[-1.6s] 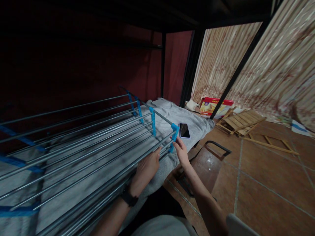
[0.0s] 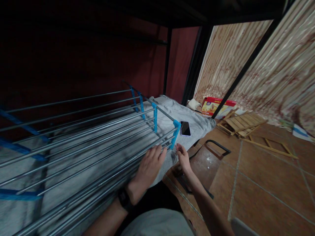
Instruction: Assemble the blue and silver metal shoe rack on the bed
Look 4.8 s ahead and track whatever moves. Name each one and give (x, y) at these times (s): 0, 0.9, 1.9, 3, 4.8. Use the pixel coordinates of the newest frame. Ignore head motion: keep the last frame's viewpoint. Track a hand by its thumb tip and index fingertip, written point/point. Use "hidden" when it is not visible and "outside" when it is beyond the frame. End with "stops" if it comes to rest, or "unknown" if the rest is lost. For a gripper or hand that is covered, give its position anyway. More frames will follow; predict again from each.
blue and silver metal shoe rack: (101, 144) (103, 141) (103, 151) (103, 151) (96, 158)
left hand: (159, 160)/(166, 150) (168, 147)/(170, 142) (162, 167)/(168, 159) (119, 222)/(127, 207) unknown
right hand: (177, 151)/(176, 145) (171, 147)/(170, 142) (177, 152)/(176, 143) (155, 193)/(146, 192) outside

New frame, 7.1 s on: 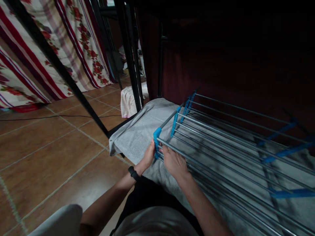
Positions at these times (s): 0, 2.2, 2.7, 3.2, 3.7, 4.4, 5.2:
blue and silver metal shoe rack: (221, 149) (226, 146) (228, 155) (226, 151) stops
right hand: (163, 152)/(162, 150) (181, 164)/(180, 163) (178, 157)/(175, 146) (176, 152)/(172, 144) (175, 151)/(172, 146) (175, 150)/(173, 148) (174, 150)/(173, 148)

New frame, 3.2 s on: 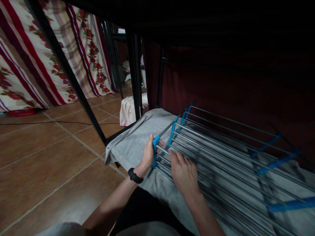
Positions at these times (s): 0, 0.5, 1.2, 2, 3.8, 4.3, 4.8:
blue and silver metal shoe rack: (219, 159) (219, 159) (218, 159) (217, 159) (223, 157) (225, 153) (225, 162)
right hand: (173, 160)/(170, 152) (173, 159)/(169, 154) (172, 158)/(170, 156) (171, 158)/(170, 157) (185, 163)/(182, 160) (183, 163)/(181, 161) (188, 169)/(188, 161)

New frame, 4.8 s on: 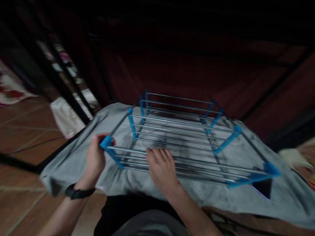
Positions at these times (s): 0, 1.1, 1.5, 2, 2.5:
blue and silver metal shoe rack: (177, 139) (168, 142) (167, 143) (170, 138) (176, 136)
left hand: (100, 136)/(111, 136) (112, 143)/(117, 137) (112, 143)/(116, 137) (100, 137)/(112, 133) (106, 137)/(116, 140)
right hand: (148, 159)/(146, 152) (144, 161)/(145, 156) (143, 161)/(145, 156) (143, 160)/(141, 154) (143, 160)/(138, 154)

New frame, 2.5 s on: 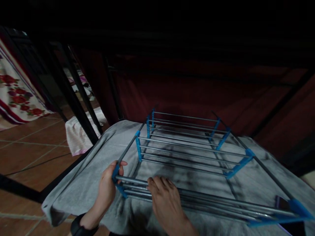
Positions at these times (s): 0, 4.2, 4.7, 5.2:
blue and silver metal shoe rack: (185, 161) (193, 154) (194, 156) (185, 162)
right hand: (151, 189)/(146, 182) (191, 193)/(197, 190) (194, 196)/(195, 184) (194, 196)/(194, 188)

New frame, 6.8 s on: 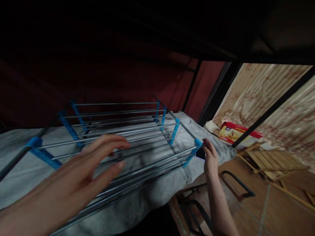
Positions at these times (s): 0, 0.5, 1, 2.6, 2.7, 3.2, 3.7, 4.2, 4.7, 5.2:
blue and silver metal shoe rack: (123, 144) (130, 141) (137, 138) (136, 142) (135, 143) (135, 144) (132, 145) (130, 146) (127, 147) (117, 149)
left hand: (125, 166)/(124, 149) (194, 150)/(194, 148) (193, 148)/(193, 149) (195, 150)/(193, 149) (194, 152)/(192, 149) (189, 151)/(188, 154) (186, 158)/(185, 153) (176, 157)/(177, 158) (171, 162)/(172, 155) (144, 175)/(148, 160)
right hand: (205, 148)/(205, 139) (196, 150)/(197, 140) (196, 148)/(196, 140) (196, 149)/(197, 141) (196, 149)/(197, 141) (196, 150)/(196, 142) (194, 151)/(197, 141) (193, 152)/(194, 146) (192, 154)/(193, 145) unknown

